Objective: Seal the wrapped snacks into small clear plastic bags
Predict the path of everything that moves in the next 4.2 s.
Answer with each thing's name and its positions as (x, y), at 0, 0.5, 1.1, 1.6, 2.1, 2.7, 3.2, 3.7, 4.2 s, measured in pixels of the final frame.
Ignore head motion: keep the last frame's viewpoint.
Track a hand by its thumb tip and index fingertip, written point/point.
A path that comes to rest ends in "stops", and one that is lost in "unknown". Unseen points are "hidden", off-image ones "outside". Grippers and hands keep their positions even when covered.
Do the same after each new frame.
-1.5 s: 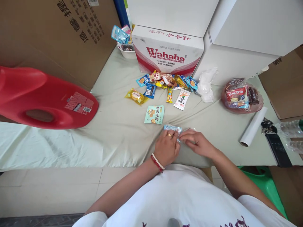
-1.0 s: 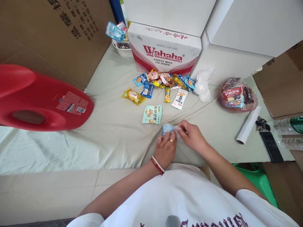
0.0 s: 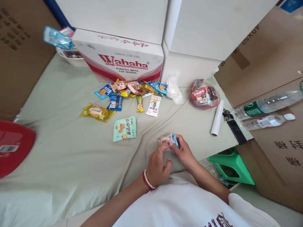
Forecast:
blue snack wrapped in clear plastic: (169, 141) (222, 98) (211, 100) (214, 100) stops
clear plastic bag: hidden hidden hidden hidden (180, 86) (165, 137) (161, 137) (155, 146) (158, 139)
clear plastic bag: hidden hidden hidden hidden (174, 91) (150, 127) stops
left hand: (168, 159)/(171, 147) (137, 154)/(135, 148) (114, 167)/(114, 163) (112, 168)/(115, 165) (115, 170)/(119, 168) (161, 138)/(159, 140) (157, 142)/(153, 144) (149, 142)/(149, 146) (153, 143)/(151, 144)
right hand: (169, 143)/(169, 139) (226, 92)/(222, 92) (214, 97)/(215, 95) (182, 85)/(181, 85) (180, 88)/(183, 90) (167, 137)/(169, 138) (168, 138)/(170, 138) (163, 145)/(161, 141) (168, 136)/(167, 135)

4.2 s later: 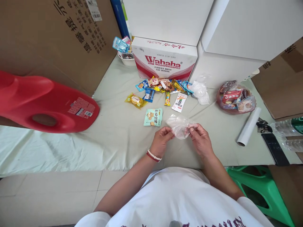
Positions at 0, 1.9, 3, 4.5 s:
clear plastic bag: (180, 129) (203, 122) (175, 138) (185, 143)
clear plastic bag: (173, 119) (173, 119) (173, 119) (187, 103)
left hand: (176, 131)/(173, 133) (205, 132)/(202, 128) (156, 134)/(150, 138) (167, 147)/(166, 153)
right hand: (191, 128)/(189, 128) (207, 122)/(202, 123) (195, 124)/(192, 125) (188, 104)/(187, 101)

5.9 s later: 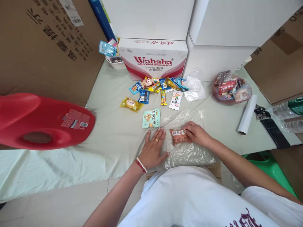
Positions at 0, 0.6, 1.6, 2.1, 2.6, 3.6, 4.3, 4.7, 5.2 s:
clear plastic bag: (187, 142) (184, 137) (187, 132) (178, 132) (182, 128) (168, 132) (208, 111) (240, 81) (240, 81)
red-brown snack packet: (180, 136) (181, 136) (180, 134) (173, 133) (174, 130) (168, 132) (208, 112) (239, 82) (240, 81)
left hand: (168, 153)/(167, 132) (160, 155)/(164, 155) (166, 133)/(177, 130) (154, 132)/(152, 128) (173, 135)/(174, 137) (164, 141)/(167, 134) (159, 137)/(156, 136) (146, 148)/(143, 146) (147, 153)/(146, 150)
right hand: (185, 130)/(182, 130) (205, 152)/(200, 154) (179, 120)/(177, 121) (182, 142)/(168, 139) (178, 142)/(171, 142) (170, 134)/(164, 133) (219, 110)/(213, 103) (241, 72)/(245, 71) (232, 72)/(227, 70)

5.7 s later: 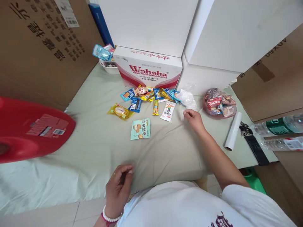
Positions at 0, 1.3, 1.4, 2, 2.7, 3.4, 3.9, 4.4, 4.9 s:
clear plastic bag: (183, 114) (164, 147) (164, 147) (169, 139) (171, 152) (168, 154) (171, 156) (166, 148) (169, 152)
left hand: (131, 170)/(133, 167) (161, 140)/(156, 141) (155, 139)/(150, 139) (133, 132)/(129, 131) (160, 155)/(166, 152) (167, 146)/(167, 148) (166, 147)/(168, 149) (152, 140)/(153, 145) (140, 132)/(137, 135)
right hand: (183, 113)/(181, 115) (168, 151)/(167, 147) (175, 144)/(175, 146) (195, 147)/(189, 148) (185, 141)/(179, 139) (173, 149)/(170, 152) (168, 141)/(167, 143) (171, 137)/(171, 137) (186, 126)/(189, 128)

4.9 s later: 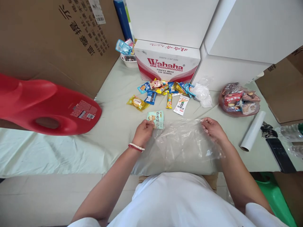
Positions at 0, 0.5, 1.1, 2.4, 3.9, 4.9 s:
clear plastic bag: (181, 144) (183, 140) (186, 143) (185, 145) (188, 145) (187, 140)
yellow snack packet: (179, 88) (179, 88) (179, 88) (184, 138) (185, 142) (185, 142)
light blue snack packet: (189, 90) (189, 90) (189, 90) (189, 90) (189, 90) (194, 98)
left hand: (155, 122)/(152, 125) (161, 145)/(170, 141) (172, 148)/(173, 134) (169, 154)/(165, 133) (156, 152)/(164, 142) (155, 153)/(163, 145)
right hand: (199, 121)/(202, 123) (206, 125)/(205, 125) (196, 131)/(194, 131) (179, 133)/(177, 125) (198, 128)/(197, 131) (200, 97)/(199, 98)

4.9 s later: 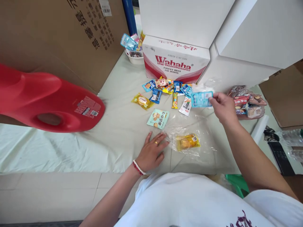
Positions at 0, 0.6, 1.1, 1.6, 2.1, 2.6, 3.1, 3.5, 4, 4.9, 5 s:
clear plastic bag: (190, 142) (190, 142) (191, 142) (190, 142) (195, 144) (195, 143) (196, 142) (196, 144) (198, 146) (196, 143) (195, 143)
yellow snack packet: (187, 142) (187, 142) (187, 142) (187, 142) (187, 142) (187, 142) (187, 142) (187, 142) (197, 148) (195, 146) (194, 146)
light blue snack packet: (202, 99) (190, 143) (186, 142) (181, 141) (183, 138) (186, 138) (186, 138) (188, 136) (193, 136) (190, 135) (189, 135)
left hand: (160, 154)/(168, 146) (174, 160)/(173, 143) (170, 141)/(168, 146) (168, 129)/(168, 135) (174, 121)/(174, 127) (181, 117)/(181, 120) (181, 115)/(180, 117) (188, 138)/(190, 134) (192, 139)/(195, 136) (189, 140)/(191, 139) (188, 138)/(190, 139)
right hand: (208, 98)/(206, 99) (197, 139)/(197, 141) (195, 141)/(197, 146) (190, 143)/(184, 138) (189, 143)/(185, 138) (190, 140)/(191, 144) (188, 139)/(192, 142) (191, 137)/(195, 140) (203, 129)/(207, 127) (196, 132)/(197, 133) (194, 134)/(195, 135)

